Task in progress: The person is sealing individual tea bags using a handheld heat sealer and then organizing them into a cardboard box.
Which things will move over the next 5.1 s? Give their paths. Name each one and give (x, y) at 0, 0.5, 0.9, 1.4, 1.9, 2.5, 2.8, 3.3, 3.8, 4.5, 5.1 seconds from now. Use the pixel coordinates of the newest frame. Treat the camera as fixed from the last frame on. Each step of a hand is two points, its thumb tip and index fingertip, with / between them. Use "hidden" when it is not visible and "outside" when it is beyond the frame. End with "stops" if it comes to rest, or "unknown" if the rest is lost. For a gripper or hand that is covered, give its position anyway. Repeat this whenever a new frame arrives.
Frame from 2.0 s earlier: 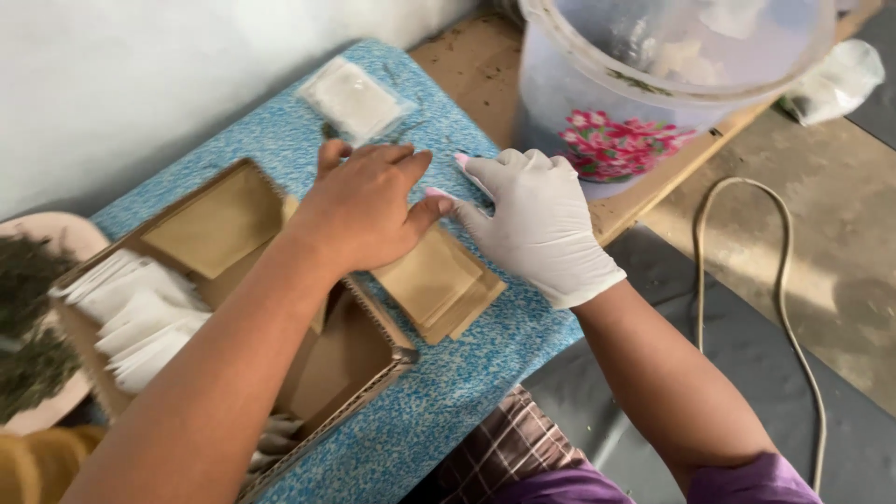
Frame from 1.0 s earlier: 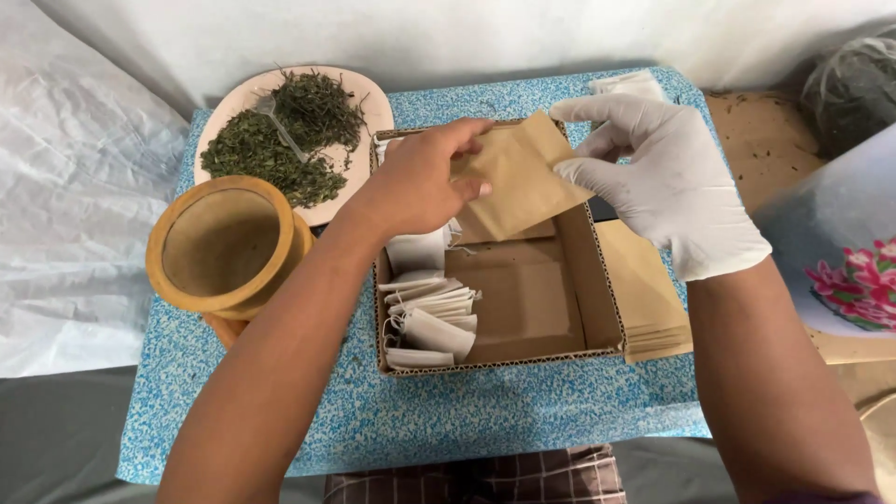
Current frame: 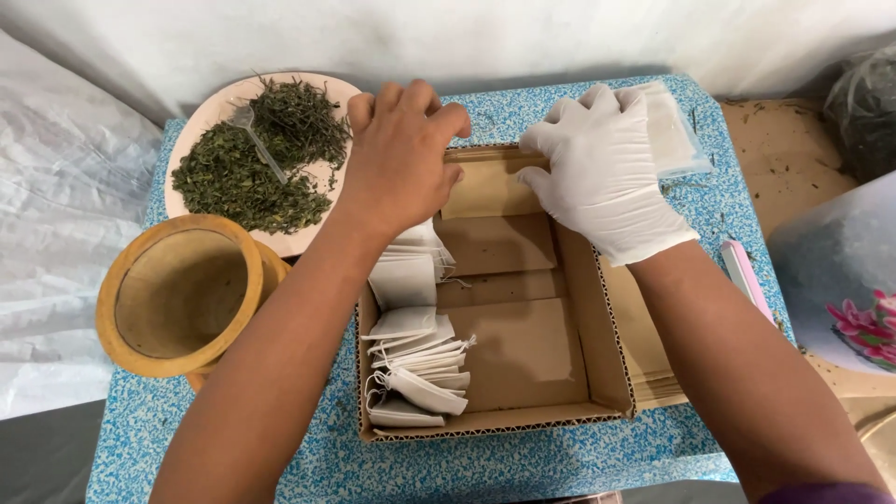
brown paper pouch: (491, 186) (464, 214) stops
white tea bag: hidden hidden hidden hidden (443, 218) (460, 297) stops
white tea bag with string: (426, 391) (426, 391) (426, 391) (426, 391) (426, 391) (426, 391) (414, 368) (419, 375) (413, 366) (400, 374) (400, 374)
left hand: (453, 172)/(460, 140) (424, 219)/(421, 219) (381, 227)/(389, 239) (452, 317)/(440, 297) (405, 305)/(417, 303) (410, 263)/(428, 272) (416, 263)/(428, 255) (396, 343)/(400, 350) (391, 394)/(386, 404) (408, 356)/(404, 322) (387, 320)/(387, 235)
right hand: (533, 170)/(539, 157) (480, 236)/(481, 211) (461, 262)/(450, 252) (446, 247)/(449, 234) (497, 240)/(489, 224) (468, 409)/(494, 357) (439, 381)/(451, 364) (448, 394)/(444, 375) (450, 413)/(429, 402) (468, 360)/(468, 372) (458, 364)/(452, 311)

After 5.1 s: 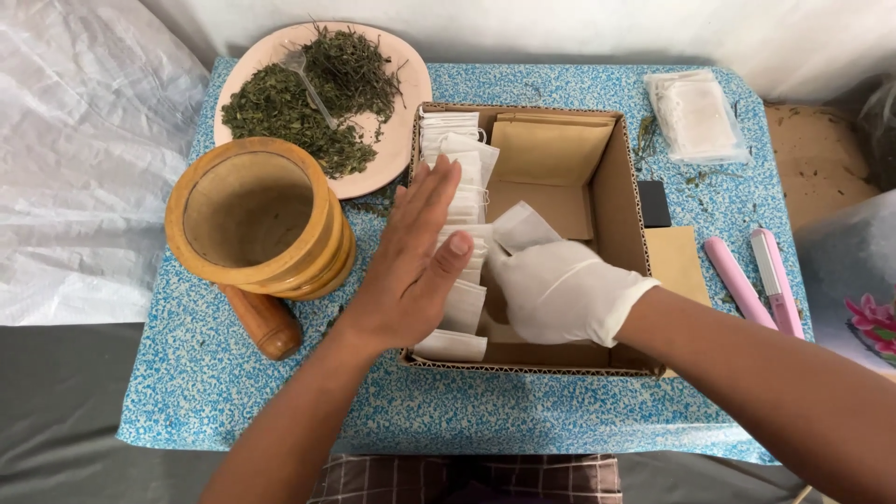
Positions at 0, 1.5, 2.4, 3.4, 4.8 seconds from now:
white tea bag: (524, 228) (510, 239) (532, 251) stops
left hand: (461, 240)/(456, 168) (460, 209)/(460, 204) (470, 145)/(465, 91) (465, 144)/(470, 97) (471, 156)/(473, 104)
right hand: (497, 310)/(493, 261) (519, 251)/(485, 241) (510, 236)/(476, 209) (478, 111)/(467, 163) (575, 225)/(505, 216)

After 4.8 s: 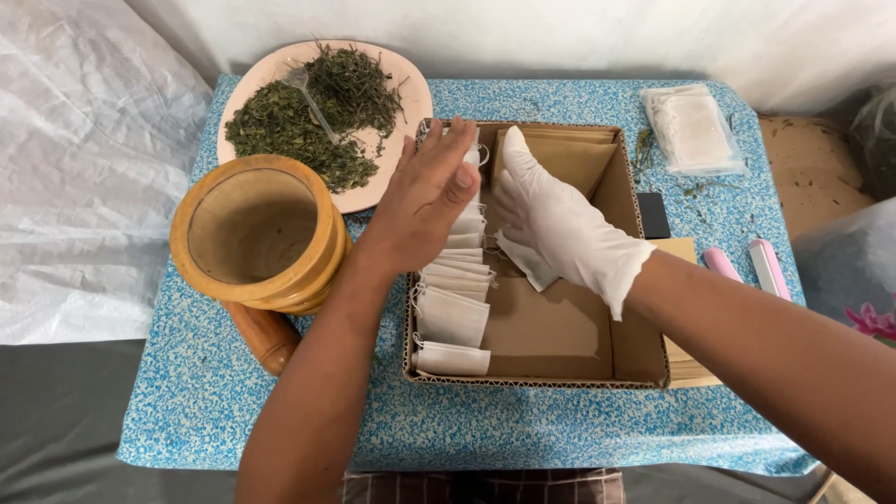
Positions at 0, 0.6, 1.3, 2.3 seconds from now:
left hand: (475, 174)/(476, 121) (473, 169)/(480, 124) (533, 195)/(540, 172) (600, 231)/(608, 223)
right hand: (577, 239)/(507, 230) (548, 242)/(481, 232) (506, 210)/(501, 209) (635, 247)/(627, 244)

